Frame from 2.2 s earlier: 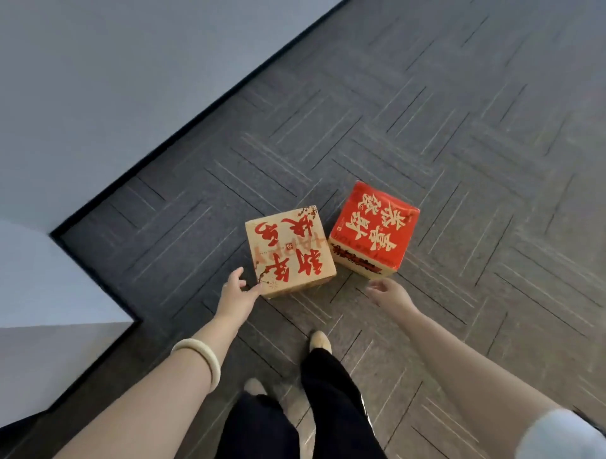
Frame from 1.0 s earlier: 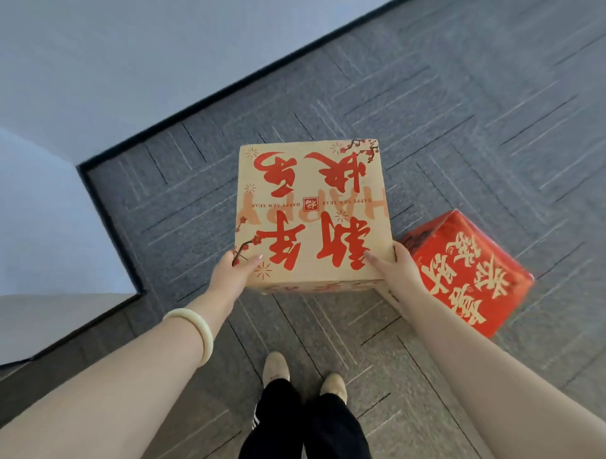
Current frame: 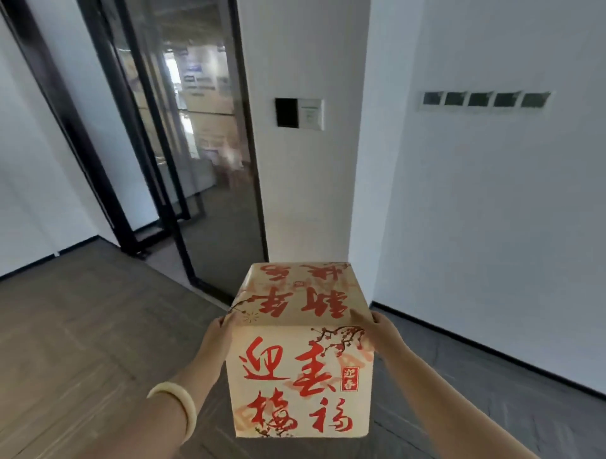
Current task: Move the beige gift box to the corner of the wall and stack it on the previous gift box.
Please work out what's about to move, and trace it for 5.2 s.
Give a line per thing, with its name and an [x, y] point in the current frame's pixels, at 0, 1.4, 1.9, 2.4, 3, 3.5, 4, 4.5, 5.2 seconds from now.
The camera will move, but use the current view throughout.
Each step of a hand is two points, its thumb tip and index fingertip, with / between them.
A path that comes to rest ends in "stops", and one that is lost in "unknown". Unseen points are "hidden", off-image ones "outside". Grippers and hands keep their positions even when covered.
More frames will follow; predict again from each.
beige gift box with red calligraphy: [300, 348] outside outside outside outside outside outside outside outside
left hand: [235, 311]/[245, 322] outside outside outside outside outside outside outside outside
right hand: [349, 310]/[352, 317] outside outside outside outside outside outside outside outside

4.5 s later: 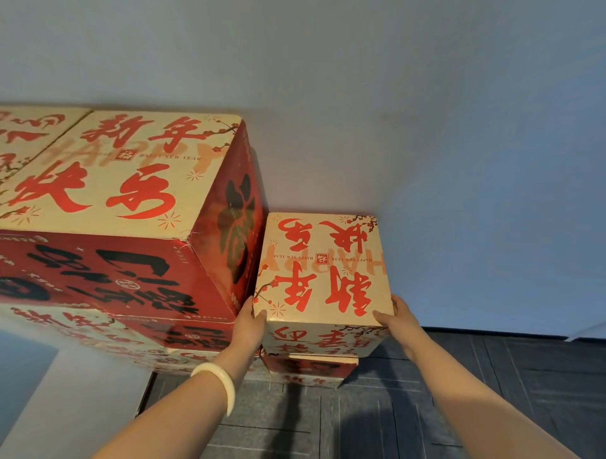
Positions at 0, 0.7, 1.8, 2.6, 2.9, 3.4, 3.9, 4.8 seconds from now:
beige gift box with red calligraphy: [322, 282] [320, 283] [330, 274] [332, 275] [331, 275] [329, 275] stops
left hand: [261, 310]/[259, 295] [265, 330]/[268, 297] [271, 374]/[262, 354] [277, 368]/[263, 347] [278, 369]/[266, 346] [278, 369]/[267, 350] [279, 368]/[264, 351] [275, 369]/[261, 353]
right hand: [371, 311]/[381, 295] [368, 308]/[385, 297] [348, 374]/[356, 369] [345, 368]/[356, 353] [344, 367]/[356, 353] [342, 369]/[352, 354] stops

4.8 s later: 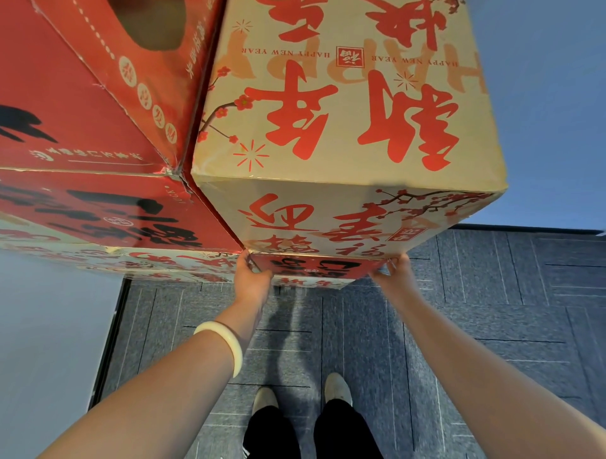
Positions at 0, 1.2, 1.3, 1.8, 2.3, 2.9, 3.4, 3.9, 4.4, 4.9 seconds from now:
beige gift box with red calligraphy: [348, 128] [359, 134] [359, 134] [347, 132] [343, 138] stops
left hand: [271, 270]/[248, 250] [255, 273]/[242, 246] [252, 275]/[242, 248] [238, 275]/[225, 242] [261, 250]/[234, 219] [256, 241]/[229, 215] [256, 243]/[230, 215] stops
right hand: [369, 267]/[381, 248] [369, 261]/[387, 244] [370, 262]/[389, 244] [384, 268]/[415, 242] [396, 261]/[433, 228] [397, 259]/[422, 222] [398, 262]/[420, 224] [396, 258]/[424, 218] [398, 254]/[424, 216] [399, 260]/[419, 224]

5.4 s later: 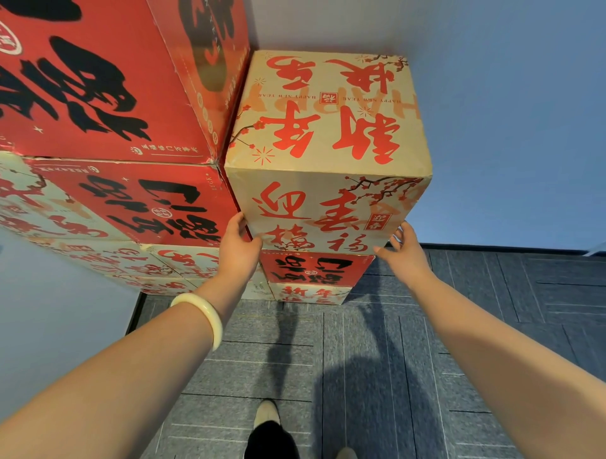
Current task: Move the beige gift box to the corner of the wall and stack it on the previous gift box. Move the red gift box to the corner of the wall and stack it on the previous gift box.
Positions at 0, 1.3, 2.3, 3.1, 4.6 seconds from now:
left hand: [264, 231]/[244, 209] [259, 232]/[240, 204] outside unknown
right hand: [373, 245]/[392, 218] [417, 238]/[437, 211] unknown

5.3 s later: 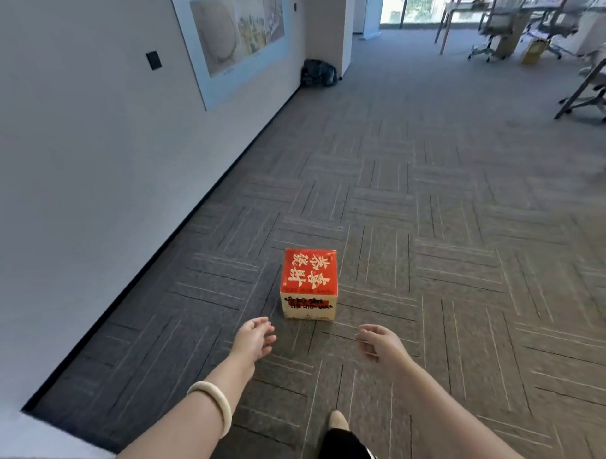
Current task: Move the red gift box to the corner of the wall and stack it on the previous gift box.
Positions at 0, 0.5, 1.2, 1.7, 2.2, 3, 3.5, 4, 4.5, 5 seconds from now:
red-topped gift box with gold lettering: [310, 283] [310, 283] [310, 283] [310, 271] [319, 220] [451, 225] outside hidden hidden hidden
left hand: [267, 324]/[270, 320] [281, 251]/[279, 252] [288, 278]/[275, 277] [288, 267]/[286, 273] [296, 192]/[295, 201] [440, 145]/[443, 163] outside unknown
right hand: [361, 336]/[358, 330] [343, 256]/[341, 256] [328, 281]/[344, 282] [325, 269]/[332, 273] [341, 200]/[346, 207] [507, 187]/[526, 224] unknown

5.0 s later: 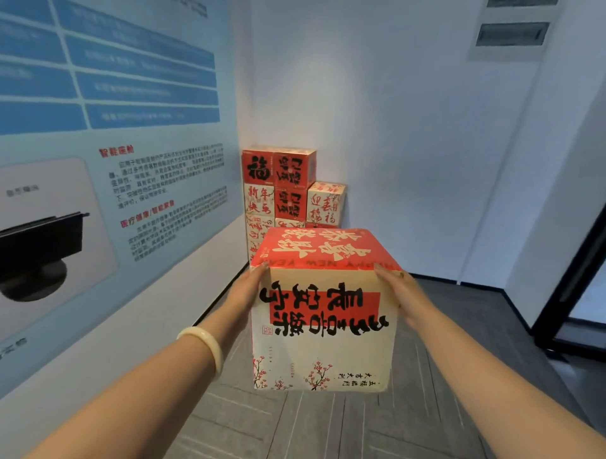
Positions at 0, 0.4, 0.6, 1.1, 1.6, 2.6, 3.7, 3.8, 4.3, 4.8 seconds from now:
red-topped gift box with gold lettering: [324, 308] [290, 226] [286, 207] [315, 182] [326, 166] [332, 154] [334, 166] stops
left hand: [268, 261]/[275, 271] [257, 196]/[263, 204] [262, 180]/[267, 188] [298, 164]/[300, 172] [311, 152]/[312, 158] [319, 149]/[321, 151] [315, 180]/[311, 178] stops
right hand: [370, 263]/[369, 263] [322, 200]/[325, 206] [313, 184]/[320, 194] [338, 168]/[339, 172] [343, 155]/[344, 159] [345, 150]/[349, 153] [340, 177]/[348, 179] [340, 181]/[345, 183] stops

